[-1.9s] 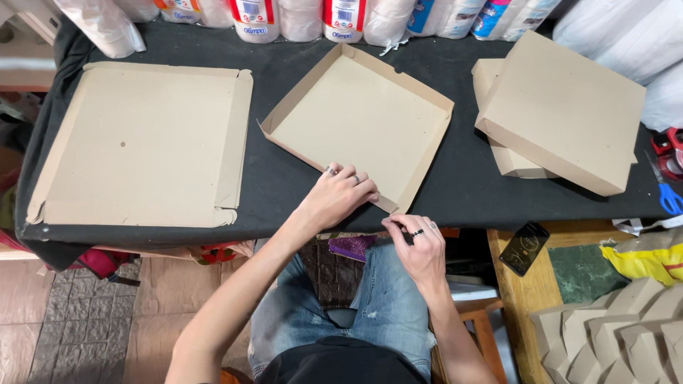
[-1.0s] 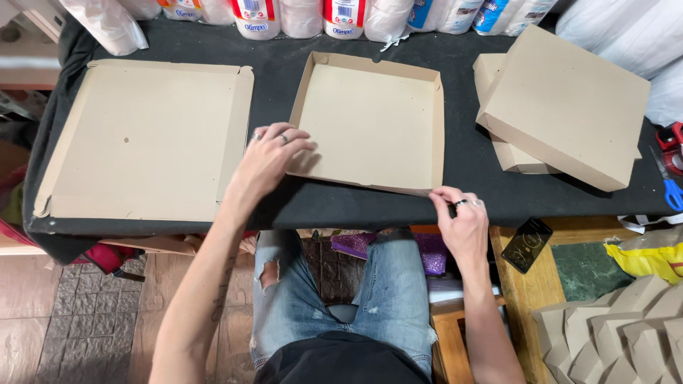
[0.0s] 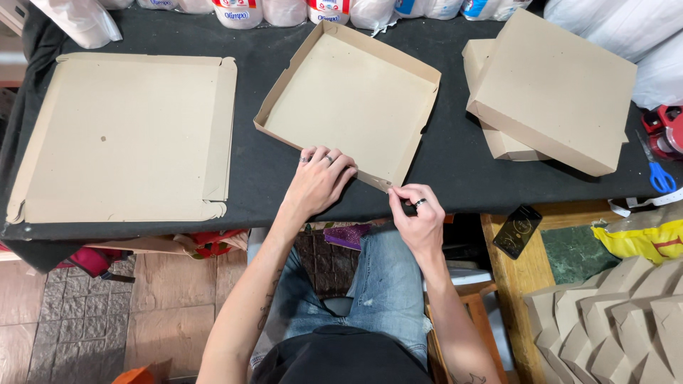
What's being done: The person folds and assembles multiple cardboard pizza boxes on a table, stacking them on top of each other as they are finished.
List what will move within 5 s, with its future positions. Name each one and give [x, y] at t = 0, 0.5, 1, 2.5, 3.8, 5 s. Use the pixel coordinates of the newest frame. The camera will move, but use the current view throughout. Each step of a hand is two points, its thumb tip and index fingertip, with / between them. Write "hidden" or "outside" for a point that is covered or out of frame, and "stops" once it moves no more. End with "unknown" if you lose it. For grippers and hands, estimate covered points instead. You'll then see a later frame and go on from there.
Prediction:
brown cardboard pizza box: [349, 105] [343, 107] [546, 66] [623, 61] [551, 81] [551, 81]
left hand: [358, 171]/[350, 170] [376, 188]/[372, 165] [412, 177]/[426, 171] [481, 86]/[471, 78] [217, 225]/[210, 210] [186, 217]/[187, 210]
right hand: [389, 191]/[395, 191] [403, 180]/[408, 168] [433, 169]/[441, 163] [559, 125]/[585, 153] [402, 183]/[405, 190] [400, 182]/[401, 187]

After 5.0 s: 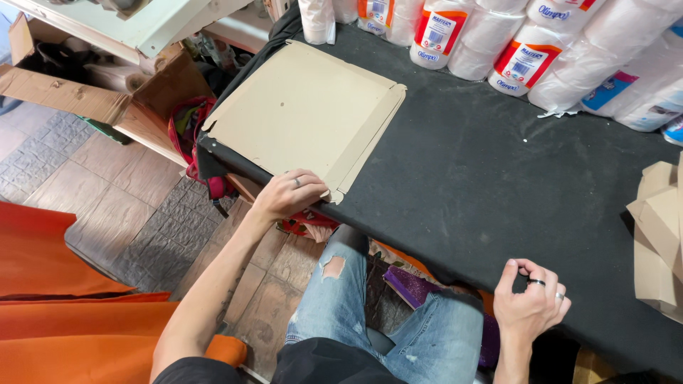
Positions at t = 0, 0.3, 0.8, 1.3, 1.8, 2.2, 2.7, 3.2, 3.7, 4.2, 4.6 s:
brown cardboard pizza box with dark spot: [306, 115] [306, 115] [306, 115] [306, 114] [303, 106] [318, 4] [401, 127] [417, 142] [439, 148] [441, 147] [459, 159]
left hand: [322, 193]/[325, 187] [317, 203]/[327, 191] [317, 208]/[328, 193] [322, 197]/[334, 195] [282, 147]/[303, 136] [263, 41]/[257, 80] [343, 162]/[333, 154] [421, 214]/[420, 209] [461, 221]/[473, 218] [443, 219]/[467, 214] [376, 192]/[395, 193]
right hand: [517, 264]/[517, 270] [516, 264]/[515, 268] [510, 262]/[515, 267] [509, 262]/[514, 269] [513, 263]/[516, 268] [517, 265]/[520, 267] [518, 267]/[522, 269] [514, 266]/[521, 269] [503, 252]/[505, 252] [491, 237]/[492, 234] [545, 243]/[548, 230]

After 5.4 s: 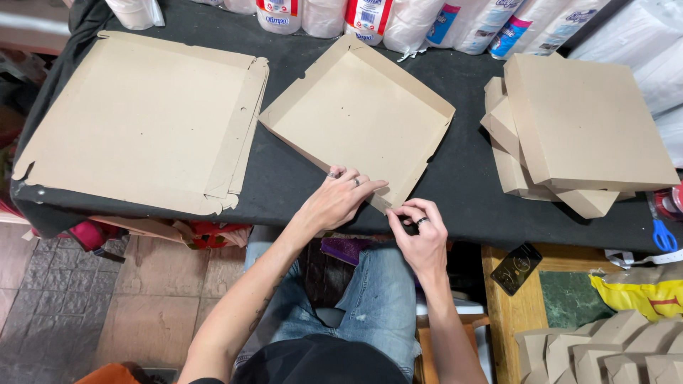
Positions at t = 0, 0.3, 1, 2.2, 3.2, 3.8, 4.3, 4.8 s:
brown cardboard pizza box with dark spot: [357, 123] [358, 121] [383, 138] [372, 131] [383, 128] [368, 129] [370, 129] [668, 92]
left hand: [371, 193]/[381, 184] [356, 182]/[370, 176] [350, 198]/[341, 186] [368, 189]/[378, 183] [325, 171]/[320, 162] [373, 195]/[362, 195] [376, 205]/[372, 202] [433, 190]/[444, 179]
right hand: [389, 211]/[397, 211] [388, 206]/[391, 206] [402, 216]/[412, 202] [402, 210]/[405, 209] [428, 209]/[451, 183] [390, 215]/[396, 217] [391, 214]/[396, 213] [471, 206]/[459, 197]

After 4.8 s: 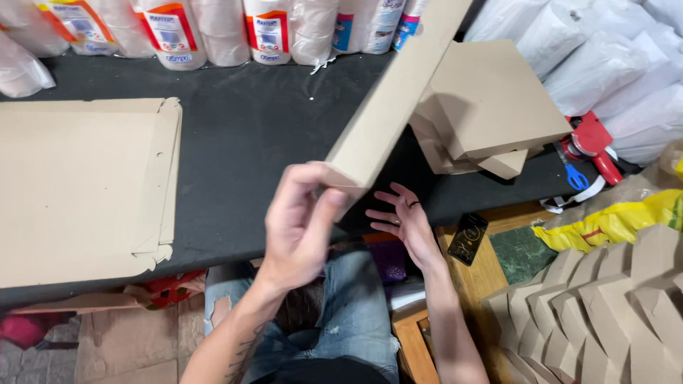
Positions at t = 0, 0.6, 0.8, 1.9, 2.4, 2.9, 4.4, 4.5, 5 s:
brown cardboard pizza box with dark spot: [400, 91] [532, 47] [513, 76] [488, 94] stops
brown cardboard pizza box with round hole: [80, 187] [80, 187] [80, 187] [80, 187] outside outside [276, 141] [276, 141] [286, 142]
left hand: [343, 195]/[349, 183] [425, 74]/[415, 43] [433, 84]/[420, 71] [140, 276]/[137, 261] [60, 299]/[81, 268] outside [290, 196]/[282, 201] [290, 196]/[281, 199] [203, 201]/[234, 182]
right hand: [402, 197]/[393, 190] [574, 130]/[571, 132] [559, 130]/[566, 134] [199, 279]/[195, 272] [190, 282]/[162, 261] [183, 287]/[160, 253] [355, 201]/[354, 198] [351, 202]/[349, 198] [367, 195]/[365, 191]

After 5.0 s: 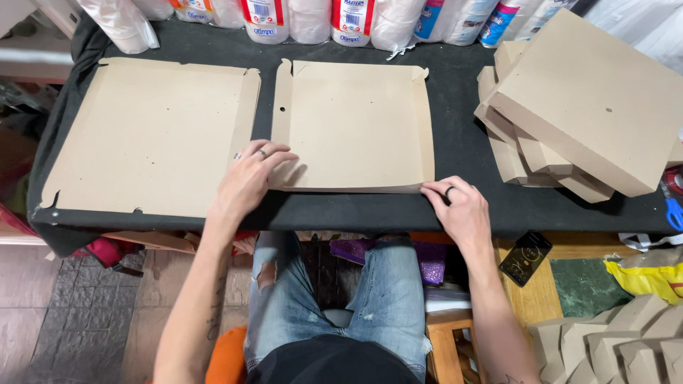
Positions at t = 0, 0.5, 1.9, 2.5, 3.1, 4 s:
brown cardboard pizza box with round hole: [352, 126] [372, 131] [373, 129] [379, 127] stops
left hand: [266, 171]/[297, 158] [355, 200]/[348, 188] [285, 140]/[303, 136] [308, 161]/[314, 157] [391, 199]/[381, 196] [388, 197]/[386, 198]
right hand: [424, 192]/[422, 188] [373, 223]/[377, 205] [413, 213]/[412, 212] [425, 205]/[441, 178] [411, 219]/[418, 218] [402, 211]/[404, 207]

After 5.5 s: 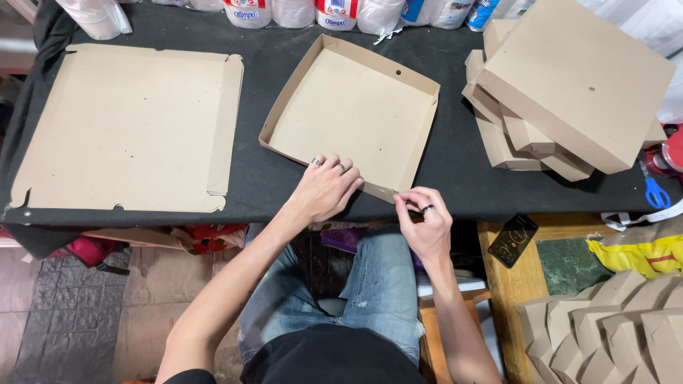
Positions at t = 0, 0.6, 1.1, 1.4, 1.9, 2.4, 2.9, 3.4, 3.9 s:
brown cardboard pizza box with round hole: [352, 117] [357, 116] [359, 132] [347, 62] [617, 61] [640, 45] [626, 64] [626, 64] hidden
left hand: [361, 181]/[351, 181] [341, 174]/[338, 167] [335, 192]/[340, 191] [259, 184]/[260, 176] [469, 106]/[449, 64] [578, 58]/[519, 32] [526, 134]/[507, 114] [214, 234]/[210, 209] [210, 231]/[201, 205]
right hand: [398, 197]/[401, 195] [388, 198]/[388, 195] [438, 195]/[438, 183] [423, 203]/[462, 162] [643, 163]/outside outside outside [356, 273]/[371, 268] [326, 284]/[334, 272]

